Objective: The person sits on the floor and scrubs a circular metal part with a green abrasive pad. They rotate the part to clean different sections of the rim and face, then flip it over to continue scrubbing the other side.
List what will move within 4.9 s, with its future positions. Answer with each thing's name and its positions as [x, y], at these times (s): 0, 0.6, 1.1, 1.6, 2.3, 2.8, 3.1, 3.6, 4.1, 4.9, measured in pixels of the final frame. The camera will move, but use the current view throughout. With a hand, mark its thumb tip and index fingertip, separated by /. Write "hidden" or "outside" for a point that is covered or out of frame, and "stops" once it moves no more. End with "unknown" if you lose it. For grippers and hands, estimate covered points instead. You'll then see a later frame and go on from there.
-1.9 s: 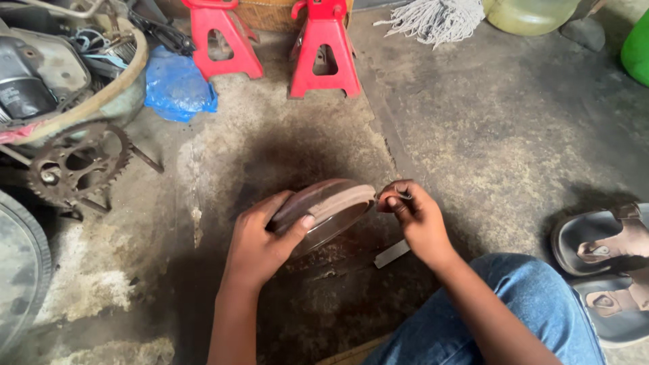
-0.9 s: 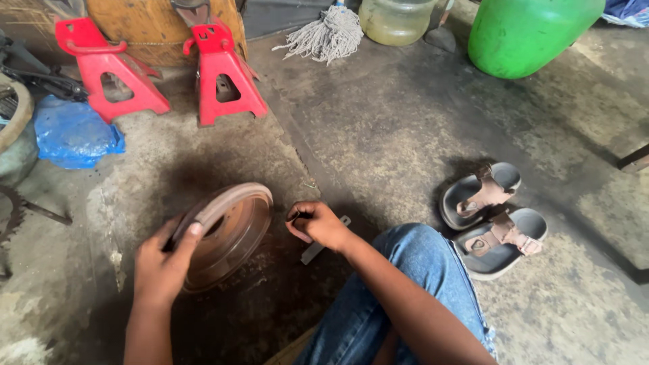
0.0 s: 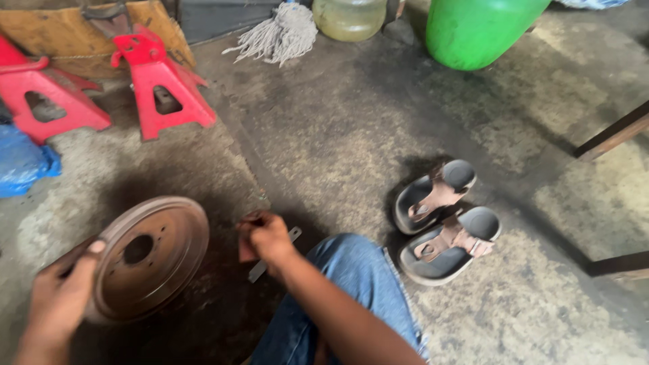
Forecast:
rusty round metal brake drum: [147, 259] [155, 262] [163, 255] [165, 243] [155, 245] [159, 241] [161, 241] [161, 236] stops
small green and reddish abrasive pad: [248, 243] [257, 223] [224, 212] [213, 215] [212, 208] [205, 208] [217, 211] [212, 212] [214, 212] [220, 207]
left hand: [95, 249]/[94, 247] [107, 246]/[111, 236] [145, 238]/[138, 220] [155, 228]/[134, 212] [143, 234]/[132, 217] [149, 231]/[138, 215] [148, 233]/[136, 215] [155, 236]/[154, 218] [159, 230]/[143, 210] [156, 235]/[151, 218]
right hand: [242, 226]/[241, 223] [251, 214]/[247, 214] [228, 212]/[219, 205] [218, 221]/[205, 212] [216, 209]/[208, 203] [214, 209]/[203, 205] [225, 211]/[207, 206] [214, 212]/[200, 210] [217, 211]/[210, 214] [216, 203]/[213, 205]

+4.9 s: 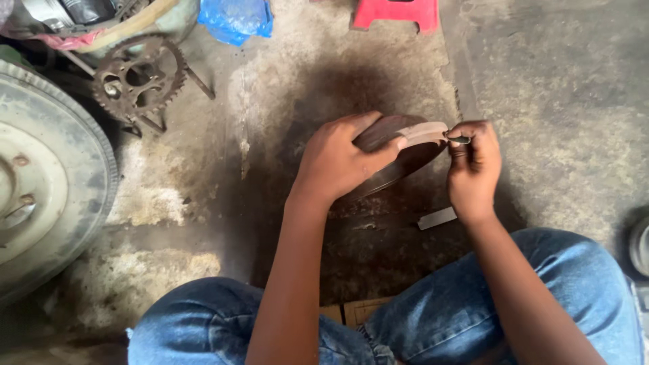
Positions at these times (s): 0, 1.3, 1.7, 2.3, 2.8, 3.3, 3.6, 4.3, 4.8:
rusty round metal brake drum: [398, 150] [399, 159] [404, 147] [398, 145] [396, 145] [400, 149] [399, 147] [395, 157] [413, 160]
small green and reddish abrasive pad: [459, 140] [458, 161] [463, 149] [441, 151] [453, 147] [458, 151] [453, 150] [448, 155] [480, 122]
left hand: [401, 148]/[384, 123] [410, 163]/[387, 123] [411, 154]/[387, 119] [409, 150]/[385, 121] [401, 154]/[376, 127] [410, 157]/[385, 136] [410, 158]/[389, 137] [402, 160]/[390, 136] [416, 177]/[405, 133]
right hand: [455, 133]/[454, 135] [456, 150]/[453, 150] [458, 151]/[456, 147] [452, 147]/[447, 140] [457, 155]/[446, 143] [455, 150]/[449, 141] [459, 148]/[444, 138] [461, 160]/[445, 150] [470, 122]/[470, 117]

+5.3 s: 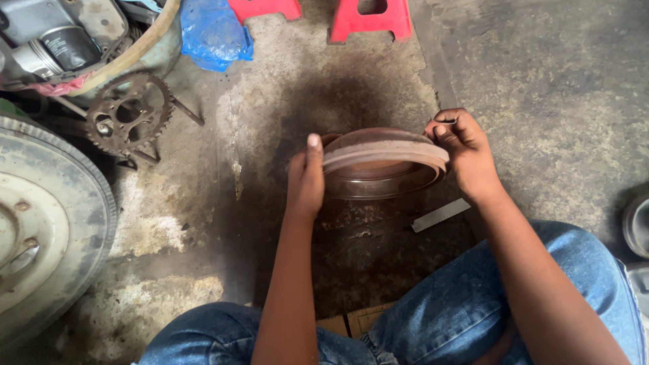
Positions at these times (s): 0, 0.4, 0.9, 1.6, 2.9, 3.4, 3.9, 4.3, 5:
rusty round metal brake drum: [381, 162] [384, 176] [381, 174] [386, 175] [386, 163] [383, 165] [387, 160] [388, 151] [387, 165]
small green and reddish abrasive pad: [438, 124] [436, 140] [434, 134] [431, 162] [427, 163] [433, 155] [436, 148] [439, 143] [435, 156]
left hand: [310, 136]/[337, 145] [342, 139]/[339, 147] [392, 142]/[350, 154] [375, 137]/[373, 134] [386, 168]/[388, 139] [385, 171]/[388, 140] [393, 164]/[394, 136] [392, 174]/[393, 143] [391, 172]/[398, 141]
right hand: [439, 127]/[435, 122] [426, 143]/[423, 140] [433, 134]/[430, 133] [438, 158]/[434, 153] [434, 167]/[424, 161] [442, 155]/[430, 146] [447, 155]/[433, 144] [444, 143]/[433, 138] [434, 151]/[431, 150]

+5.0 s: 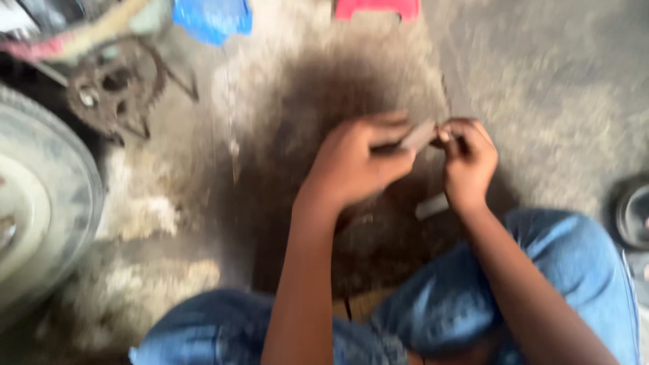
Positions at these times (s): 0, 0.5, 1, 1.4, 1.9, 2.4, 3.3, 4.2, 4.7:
rusty round metal brake drum: [406, 144] [397, 164] [390, 172] [386, 168] [382, 165] [386, 167] [392, 164] stops
small green and reddish abrasive pad: [448, 138] [432, 156] [434, 154] [423, 145] [385, 184] [409, 157] [375, 196] [409, 168] hidden
left hand: [411, 151]/[418, 118] [403, 150]/[407, 122] [395, 159]/[402, 129] [399, 139]/[407, 122] [394, 124]/[411, 115] [387, 109]/[375, 88] [388, 113]/[399, 99] [395, 121]/[408, 108] [404, 122]/[418, 111]
right hand: [448, 133]/[445, 132] [431, 150]/[431, 147] [429, 152]/[426, 151] [433, 140]/[427, 137] [398, 184]/[392, 176] [410, 150]/[404, 154] [371, 245]/[364, 247] [398, 197]/[391, 193] [396, 188]/[393, 200]

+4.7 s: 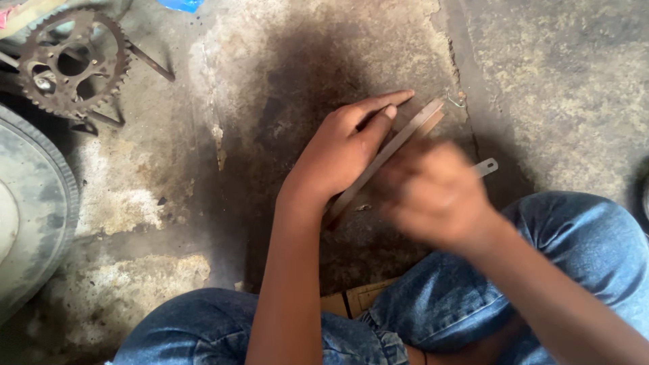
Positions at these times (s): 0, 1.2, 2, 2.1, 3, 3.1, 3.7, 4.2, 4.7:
rusty round metal brake drum: [383, 160] [383, 151] [371, 149] [381, 155] [384, 156] [384, 158] [374, 161] [379, 147] [373, 127]
small green and reddish abrasive pad: hidden [448, 110] [426, 112] [438, 105] [436, 112] [444, 103] [425, 132] [411, 137] hidden
left hand: [394, 108]/[411, 93] [388, 93]/[395, 82] [374, 89]/[379, 78] [384, 89]/[386, 77] [390, 93]/[396, 80] [391, 93]/[399, 78] [385, 89]/[392, 79] [389, 85]/[390, 82] [358, 81]/[363, 109]
right hand: [386, 186]/[382, 201] [446, 106]/[436, 110] [424, 106]/[412, 113] [435, 83]/[433, 82] [440, 97]/[443, 93] [435, 100]/[439, 94] [421, 128]/[423, 123] [431, 137]/[419, 132] [353, 229]/[345, 227]

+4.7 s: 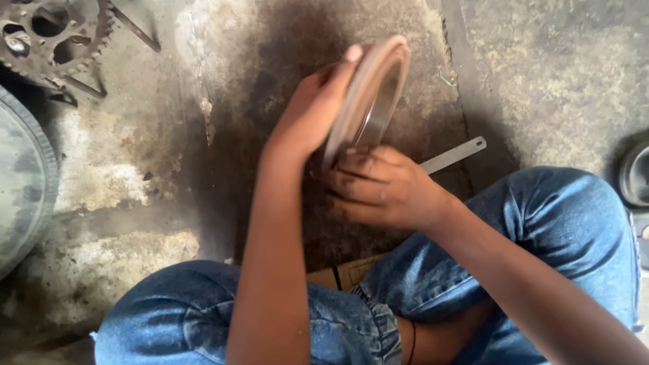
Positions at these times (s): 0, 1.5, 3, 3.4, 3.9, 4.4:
rusty round metal brake drum: [365, 106] [360, 129] [365, 129] [373, 135] [373, 135] [378, 136]
left hand: [352, 58]/[356, 90] [373, 60]/[355, 54] [379, 70]/[372, 63] [389, 71]/[372, 64] [392, 81]/[372, 67] [395, 80]/[371, 68]
right hand: [345, 205]/[337, 202] [336, 218]/[333, 225] [377, 160]/[360, 157] [430, 107]/[403, 108] [405, 148]/[390, 144] [433, 101]/[415, 97]

